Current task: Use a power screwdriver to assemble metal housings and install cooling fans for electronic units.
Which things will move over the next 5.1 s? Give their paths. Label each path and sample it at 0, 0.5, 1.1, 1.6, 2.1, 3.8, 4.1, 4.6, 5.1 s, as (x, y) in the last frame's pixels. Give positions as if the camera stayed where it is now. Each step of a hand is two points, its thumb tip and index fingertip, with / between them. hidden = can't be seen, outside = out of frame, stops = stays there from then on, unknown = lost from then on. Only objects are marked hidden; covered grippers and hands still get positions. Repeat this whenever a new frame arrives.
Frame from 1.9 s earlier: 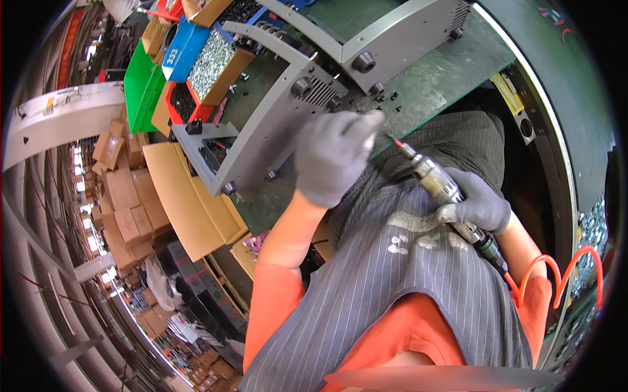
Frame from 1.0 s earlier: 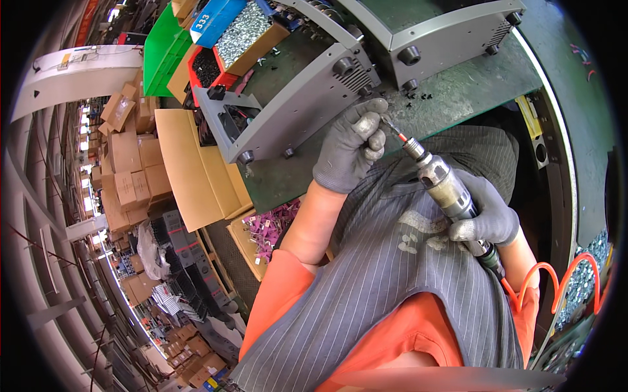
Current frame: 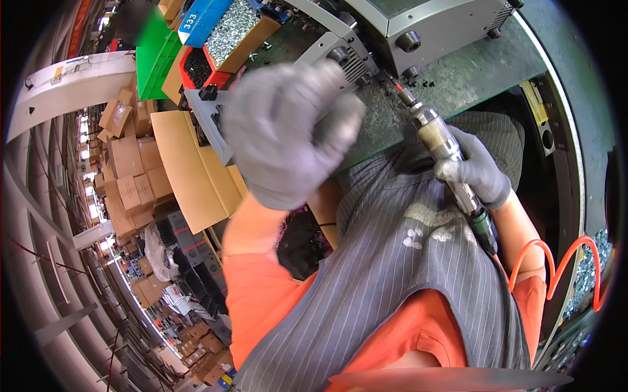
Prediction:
pneumatic power screwdriver: (446, 152) (435, 150) (427, 145) (430, 148) (542, 200) (573, 145) stops
gray metal housing with fan: (324, 61) (297, 97) (304, 99) (299, 101) (290, 100) hidden hidden hidden hidden
left hand: (364, 100)/(328, 72) (317, 101)/(320, 82) (313, 108)/(321, 90) (312, 109)/(319, 90) (177, 112)/(171, 94) unknown
right hand: (436, 171)/(427, 142) (426, 158)/(417, 145) (420, 165)/(418, 152) (416, 158)/(416, 152) (531, 221)/(524, 192) unknown

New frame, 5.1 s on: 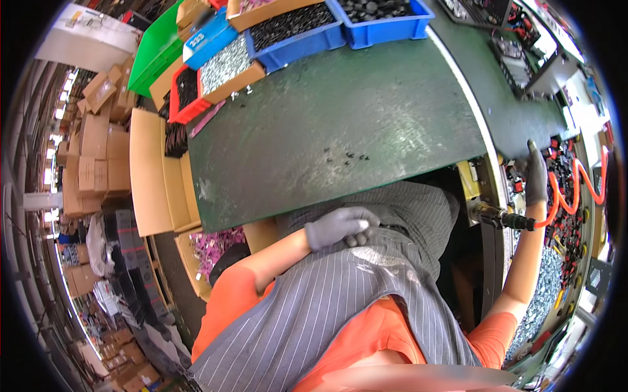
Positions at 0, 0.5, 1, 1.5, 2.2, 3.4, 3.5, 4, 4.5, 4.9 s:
gray metal housing with fan: (535, 64) (497, 9) outside outside stops
green conveyor pallet: (510, 83) outside stops
green conveyor pallet: hidden hidden hidden hidden hidden (525, 375) (525, 375) (521, 378) (531, 368) (556, 329)
small black screws: (350, 158) (350, 158) (327, 158) hidden hidden hidden hidden hidden hidden hidden
left hand: (366, 223)/(375, 222) (358, 179)/(382, 188) (361, 207)/(377, 194) (319, 223)/(332, 231) (195, 83)/(186, 76) (501, 178)/(507, 169) (501, 176)/(506, 167) (504, 164)/(511, 160) (509, 159)/(516, 153) (508, 132)/(511, 119)
right hand: (531, 147)/(524, 143) (583, 250)/(585, 253) (332, 128)/(318, 131) (339, 202)/(326, 206) (508, 264)/(497, 252) (530, 305)/(534, 293) (529, 326)/(534, 317) (503, 365)/(502, 374) (503, 355)/(500, 355) (523, 274)/(522, 282)

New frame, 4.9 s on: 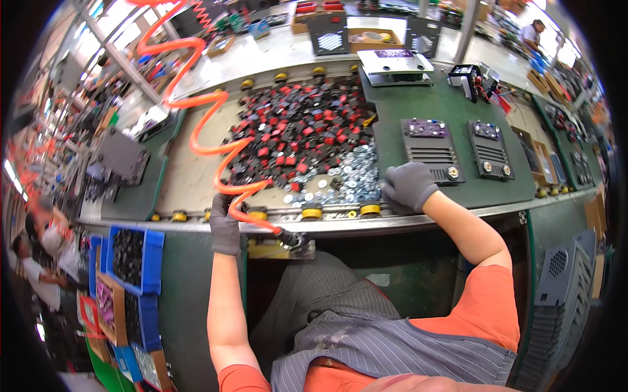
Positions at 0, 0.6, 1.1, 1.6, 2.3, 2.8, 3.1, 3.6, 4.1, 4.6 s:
green conveyor pallet: (446, 137) (266, 177) (214, 175) (220, 168) (262, 164) stops
pink sleeved connector strip: hidden hidden hidden hidden hidden (93, 319) (105, 314) (86, 308) (183, 268) (205, 205)
pink sleeved connector strip: hidden hidden hidden hidden hidden hidden hidden (90, 307) (193, 265) (213, 203)
left hand: (236, 199)/(231, 188) (183, 374)/(176, 371) (183, 381)/(175, 382) (108, 313)/(111, 324) (102, 323)/(101, 326) (99, 323)/(97, 320) (110, 316)/(109, 319) (102, 314)/(103, 314) (187, 276)/(185, 276) (201, 199)/(196, 194)
right hand: (386, 185)/(398, 183) (386, 167)/(391, 163) (313, 169)/(321, 165) (336, 169)/(346, 168) (384, 168)/(389, 160) (381, 171)/(388, 162) (380, 169)/(387, 163) (386, 163)/(390, 156) (354, 137)/(346, 138) (246, 170)/(243, 159)

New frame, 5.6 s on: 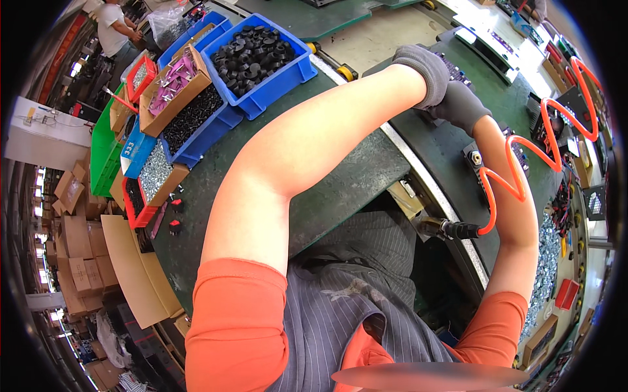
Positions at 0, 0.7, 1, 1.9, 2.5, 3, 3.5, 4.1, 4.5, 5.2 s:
silver terminal bolt: hidden hidden hidden hidden (530, 188) (491, 190) hidden hidden hidden hidden
left hand: (426, 93)/(423, 82) (428, 89)/(425, 82) (429, 90)/(425, 82) (426, 124)/(417, 111) (501, 174)/(496, 164) (507, 178)/(501, 169) (509, 183)/(506, 172) (506, 176)/(502, 168) (496, 177)/(492, 167) (390, 157)/(403, 125)
right hand: (433, 107)/(428, 97) (438, 106)/(439, 101) (442, 103)/(445, 99) (453, 101)/(452, 105) (530, 196)/(530, 176) (498, 201)/(494, 186) (492, 196)/(495, 187) (496, 190)/(502, 191) (496, 195)/(502, 193) (524, 264)/(525, 267)

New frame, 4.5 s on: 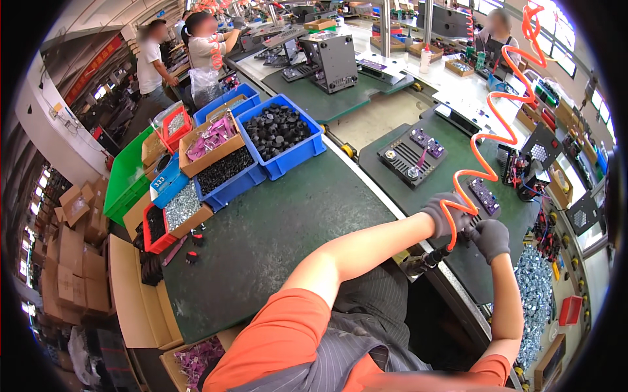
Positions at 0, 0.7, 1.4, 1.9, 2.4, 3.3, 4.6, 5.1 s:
gray vented metal chassis panel: hidden hidden hidden hidden hidden (256, 276) (282, 257) (282, 257)
gray vented metal chassis panel: hidden hidden hidden hidden hidden (328, 245) (301, 218) (301, 218)
left hand: (467, 217)/(464, 210) (381, 217)/(391, 190) (383, 210)/(391, 193) (388, 217)/(395, 192) (389, 222)/(397, 196) (228, 274)/(234, 262) (299, 302)/(301, 283) (298, 305)/(300, 290)
right hand: (472, 235)/(479, 232) (511, 289)/(514, 293) unknown

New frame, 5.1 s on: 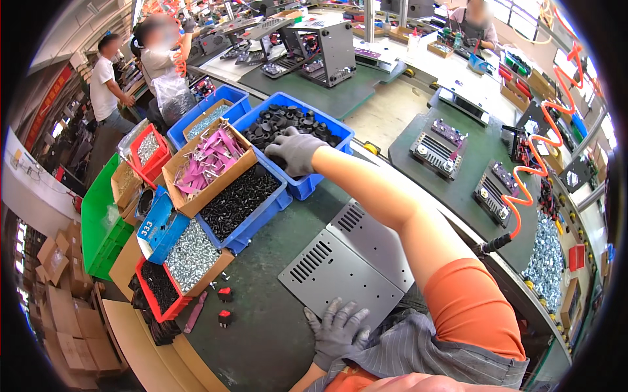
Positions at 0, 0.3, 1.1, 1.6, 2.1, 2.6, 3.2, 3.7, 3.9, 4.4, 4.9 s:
pneumatic power screwdriver: (489, 246) (489, 246) (489, 246) (489, 246) (489, 246) (489, 246) (489, 246) (489, 246) (489, 246) (473, 243) (519, 229)
handful of black rubber feet: (280, 157) (278, 154) (308, 183) (340, 259) (339, 266) stops
handful of silver screws: hidden hidden hidden hidden hidden hidden hidden hidden (194, 248) (173, 251) (163, 254)
left hand: (368, 330)/(364, 314) (365, 328)/(362, 313) (369, 325)/(364, 306) (351, 285)/(316, 241) (336, 279)/(330, 258) (343, 289)/(337, 266) (320, 294)/(303, 274) (205, 248)/(190, 235) (205, 248)/(193, 236) (169, 238)/(169, 235) (156, 247)/(157, 243)
right hand: (289, 169)/(268, 154) (285, 169)/(267, 155) (310, 200)/(291, 182) (356, 281)/(333, 245) (382, 268)/(379, 245) (336, 170)/(320, 159) (246, 178)/(250, 169) (381, 206)/(373, 193) (453, 271)/(449, 270) (467, 257)/(468, 240) (497, 239)/(501, 221)

